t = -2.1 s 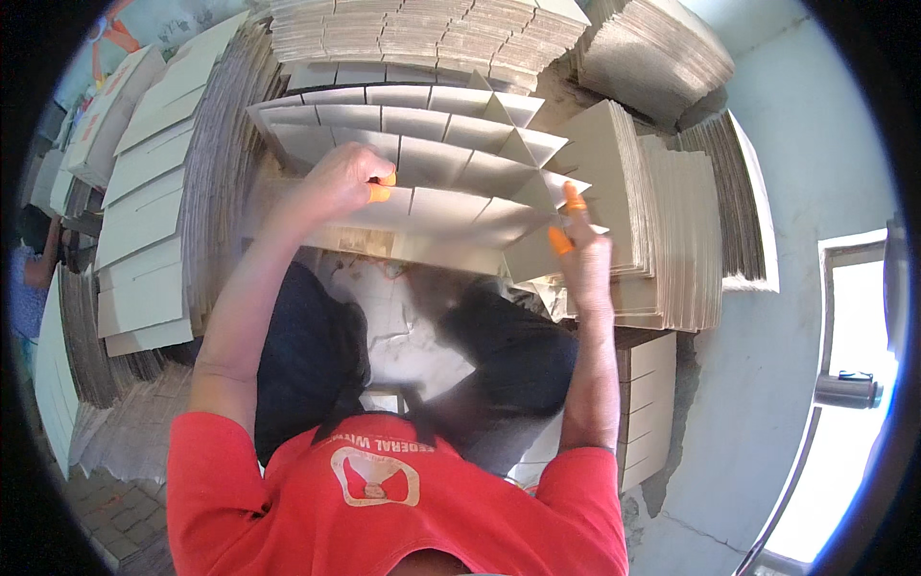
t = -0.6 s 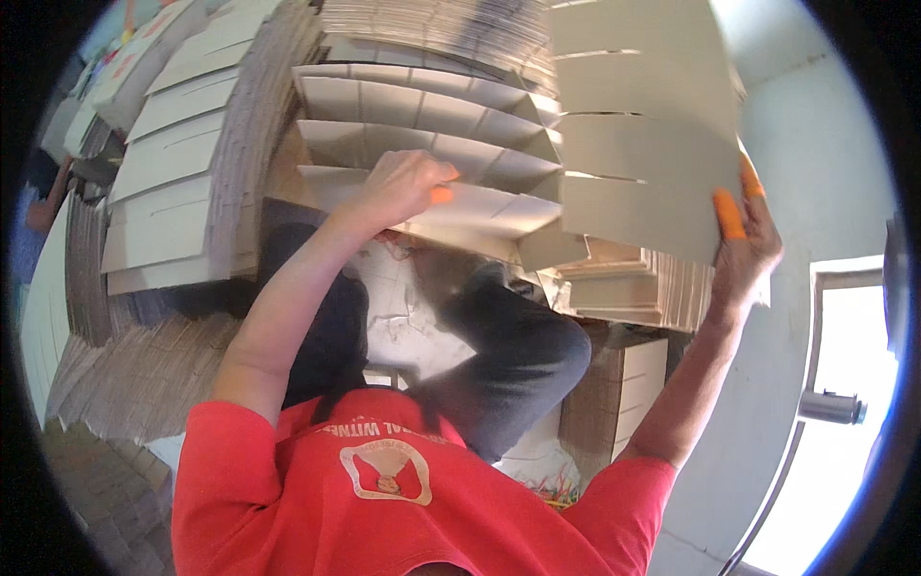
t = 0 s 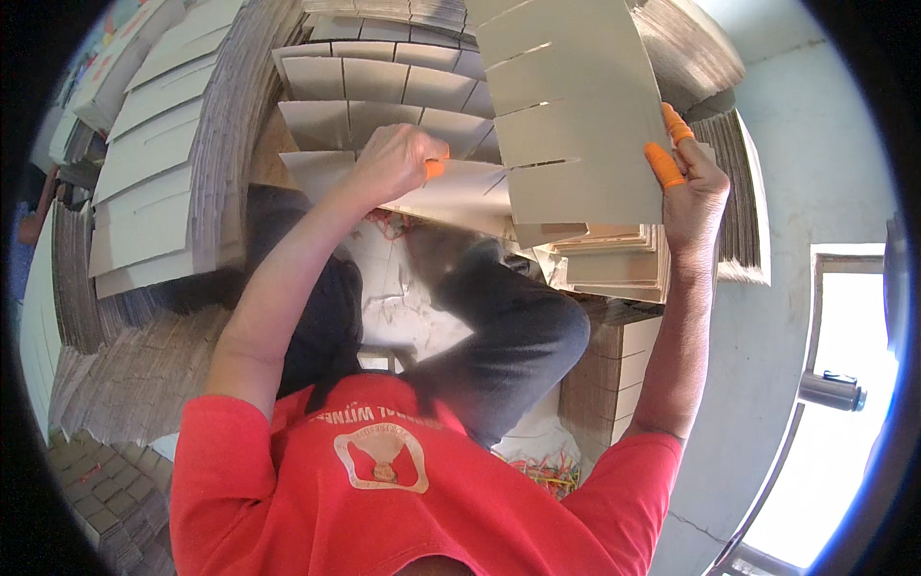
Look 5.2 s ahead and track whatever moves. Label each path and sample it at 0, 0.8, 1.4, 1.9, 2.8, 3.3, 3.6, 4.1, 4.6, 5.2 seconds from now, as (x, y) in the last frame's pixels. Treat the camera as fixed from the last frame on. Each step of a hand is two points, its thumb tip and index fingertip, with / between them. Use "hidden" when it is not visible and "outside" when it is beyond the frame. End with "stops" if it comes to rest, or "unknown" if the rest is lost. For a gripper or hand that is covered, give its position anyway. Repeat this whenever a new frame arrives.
cardboard partition grid: (403, 127) (404, 128) (401, 136) (403, 130) (427, 142) (438, 133) (417, 126) (417, 126) (417, 126) (379, 116)
short slotted cardboard sheet: (576, 108) (558, 119) (538, 130) (514, 126) (517, 133) (494, 135) stops
short slotted cardboard sheet: hidden hidden hidden (609, 115) (609, 115) (609, 115) (623, 152) (622, 146) (654, 76) (499, 73)
left hand: (437, 167)/(431, 161) (436, 73)/(432, 63) (419, 86)/(414, 79) (419, 82)/(412, 77) (438, 109)/(438, 98) (437, 178)/(438, 157) (417, 184)/(424, 149) (345, 268)/(342, 260) (347, 244)/(342, 211) (398, 173)/(404, 158)
right hand: (650, 150)/(669, 109) (624, 165)/(642, 125) (604, 161)/(611, 122) (559, 156)/(568, 144) (557, 154)/(555, 137) (591, 153)/(592, 129) (622, 206)/(649, 188) (647, 196)/(663, 194) (709, 182)/(746, 152) (590, 128)/(610, 62)

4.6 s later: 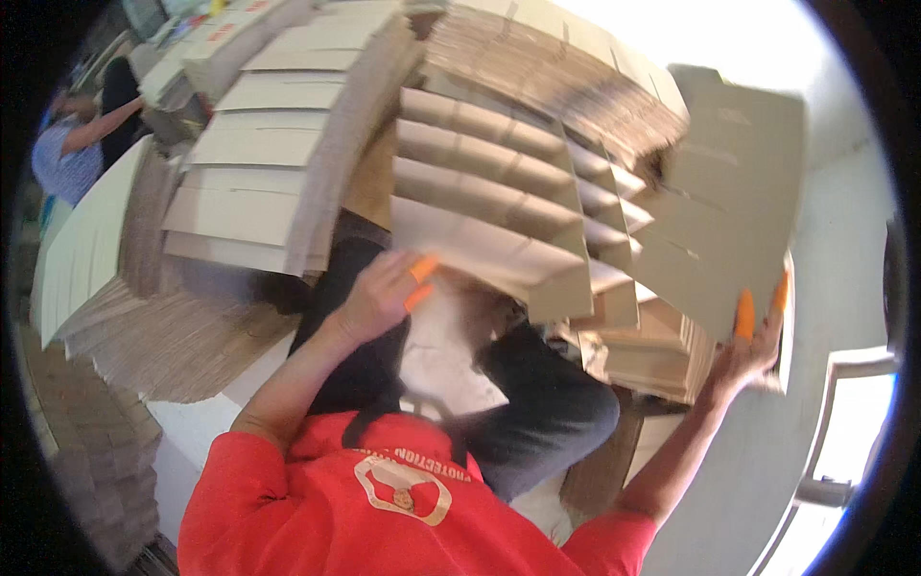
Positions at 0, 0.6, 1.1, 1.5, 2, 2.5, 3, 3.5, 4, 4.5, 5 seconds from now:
cardboard partition grid: (504, 202) (483, 184) (479, 179) (488, 189) (532, 202) (532, 200) (518, 197) (512, 205) (459, 172) (453, 167) (447, 157)
short slotted cardboard sheet: (719, 202) (604, 180) (596, 177) (551, 188) (528, 190) (525, 207) stops
short slotted cardboard sheet: hidden hidden hidden (673, 263) (673, 263) (673, 263) (675, 250) (685, 168) (500, 142) (498, 140) (477, 142)
left hand: (427, 290)/(434, 260) (489, 240)/(497, 228) (485, 237)/(498, 229) (478, 239)/(496, 234) (486, 229)/(502, 227) (455, 233)/(463, 194) (459, 225)/(457, 218) (449, 211)/(446, 189) (451, 216)/(453, 207) stops
right hand: (746, 297)/(781, 272) (661, 239)/(688, 186) (642, 229)/(667, 181) (583, 235)/(594, 183) (525, 267)/(529, 223) (675, 304)/(701, 290) (692, 299)/(701, 306) (741, 243)/(776, 218) (597, 183)/(625, 132) (592, 176)/(615, 125) (560, 180)/(580, 131)

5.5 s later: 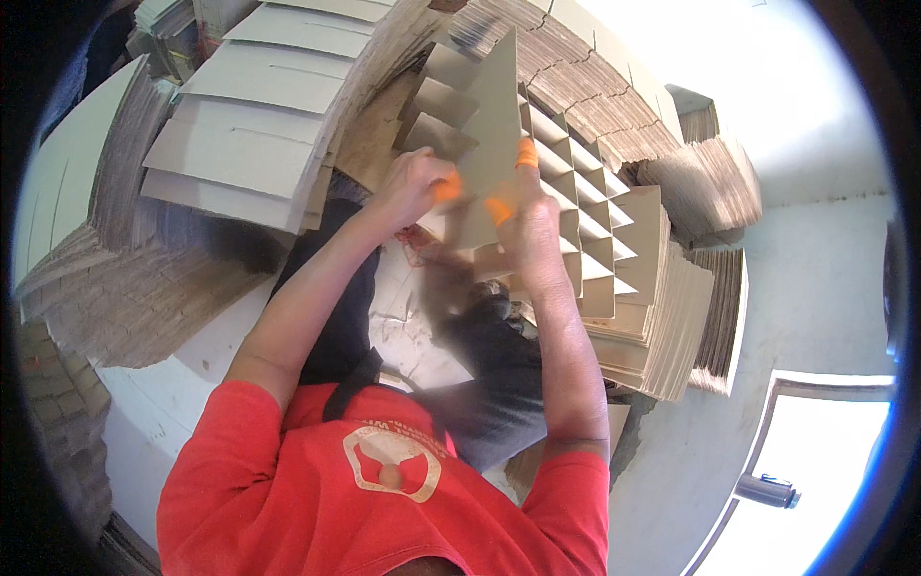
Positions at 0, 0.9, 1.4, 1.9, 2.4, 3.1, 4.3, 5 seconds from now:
cardboard partition grid: (525, 173) (519, 179) (534, 214) (537, 215) (624, 116) (278, 37) (408, 31) (408, 31)
short slotted cardboard sheet: (494, 144) (472, 162) hidden hidden hidden hidden hidden hidden
short slotted cardboard sheet: (638, 238) (638, 238) (638, 238) (638, 238) (638, 238) (624, 249) (680, 218) (690, 228)
long slotted cardboard sheet: hidden hidden hidden hidden hidden (581, 34) (589, 43) (567, 81)
left hand: (449, 189)/(449, 181) (442, 187)/(456, 168) (464, 185)/(530, 150) (496, 182)/(545, 171) (710, 69)/(730, 63) (371, 3)/outside (619, 70)/(623, 67) (597, 135)/(604, 130)
right hand: (496, 194)/(512, 151) (468, 213)/(485, 182) (547, 252)/(565, 239) (537, 290)/(557, 264) (696, 284)/(733, 282) (646, 293)/(660, 288) (659, 256)/(656, 257) (646, 246)/(647, 245)

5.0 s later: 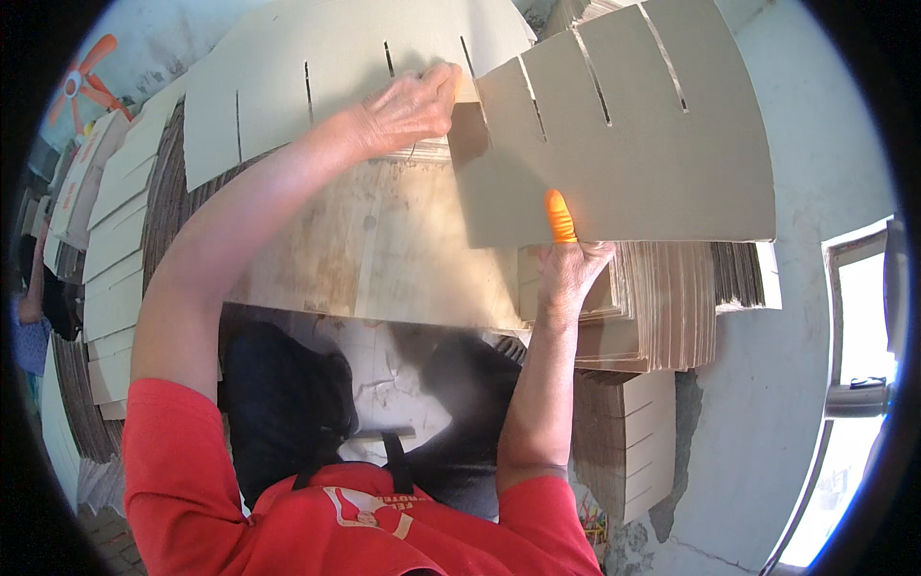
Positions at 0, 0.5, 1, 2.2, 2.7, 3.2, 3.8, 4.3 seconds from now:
short slotted cardboard sheet: (612, 137) (606, 132) (579, 128) (595, 133) (594, 139) (570, 143) (553, 139) (554, 138)
long slotted cardboard sheet: (345, 79) (350, 200) (379, 224) (374, 236) (361, 250) hidden hidden hidden
long slotted cardboard sheet: hidden (370, 18) (360, 23) (347, 89) (348, 104) (393, 224) (379, 212) (379, 214)
long slotted cardboard sheet: hidden hidden hidden hidden hidden (366, 31) (311, 39) (303, 78)
left hand: (419, 106)/(422, 95) (448, 266)/(459, 236) (405, 29)/(399, 26) (436, 136)/(447, 123) (443, 164)/(453, 149) (470, 130)/(465, 89) (426, 24)/(413, 23) (416, 68)/(428, 58)
right hand: (555, 201)/(558, 199) (532, 206)/(534, 197) (510, 211)/(513, 198) (515, 208)/(514, 207) (562, 225)/(551, 210) (542, 238)/(528, 207) (528, 236)/(514, 217) (526, 233)/(516, 215)

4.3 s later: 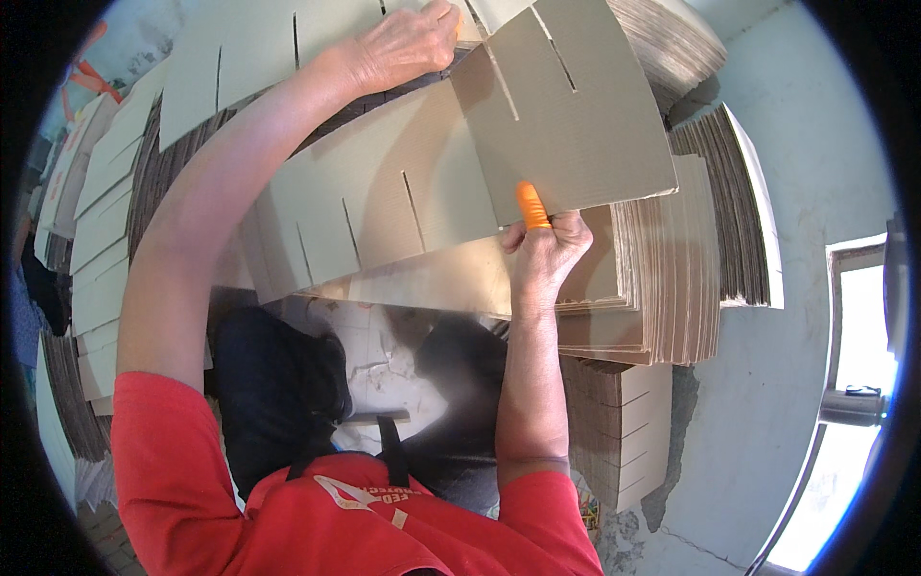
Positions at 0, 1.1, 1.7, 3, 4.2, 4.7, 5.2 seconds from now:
short slotted cardboard sheet: (564, 118) (553, 119) (528, 117) (524, 117) (540, 107) (491, 255) (479, 211)
long slotted cardboard sheet: hidden hidden hidden hidden hidden (357, 182) (325, 162)
long slotted cardboard sheet: (374, 194) (372, 263) hidden hidden hidden (291, 303) (253, 252)
long slotted cardboard sheet: (295, 50) (311, 123) (384, 193) (374, 200) hidden (390, 245) (358, 213)
long slotted cardboard sheet: hidden hidden (332, 2) (263, 59) (374, 148) (399, 271) (362, 246)
left hand: (417, 41)/(430, 30) (432, 168)/(444, 150) (429, 2)/outside (396, 27)/(402, 19) (460, 207)/(477, 181) (314, 280)/(308, 184) (282, 172)/(281, 135)
right hand: (531, 217)/(521, 198) (545, 199)/(549, 181) (539, 219)/(523, 186) (525, 218)/(522, 199) (512, 207)/(570, 161) (487, 103)/(479, 97) (493, 125)/(509, 77)

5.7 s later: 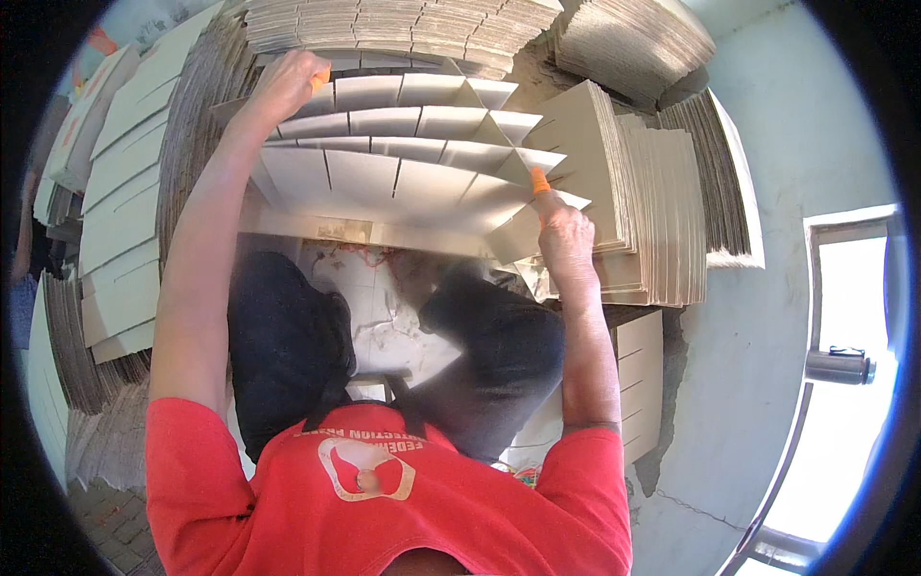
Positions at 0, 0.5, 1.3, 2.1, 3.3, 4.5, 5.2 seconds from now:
long slotted cardboard sheet: (381, 91) (392, 92) (327, 106) (327, 106) (327, 106) (287, 98) (281, 96)
long slotted cardboard sheet: (400, 148) (400, 148) (365, 143) (324, 171) stops
long slotted cardboard sheet: (400, 190) (394, 188) (381, 194) (372, 219) (365, 222) stops
short slotted cardboard sheet: (578, 151) (578, 151) (584, 121) (528, 125) (500, 135) (457, 141) (445, 144)
left hand: (312, 78)/(320, 76) (321, 88)/(326, 66) (397, 186)/(400, 160) (400, 199)/(395, 188) (398, 200)/(394, 191) (354, 79)/(352, 78) (375, 92)/(366, 69)
right hand: (551, 215)/(541, 178) (599, 184)/(620, 168) (659, 128)/(682, 78) (602, 123)/(612, 72) (570, 141)/(578, 87) (513, 165)/(502, 112) (488, 191)/(475, 125)

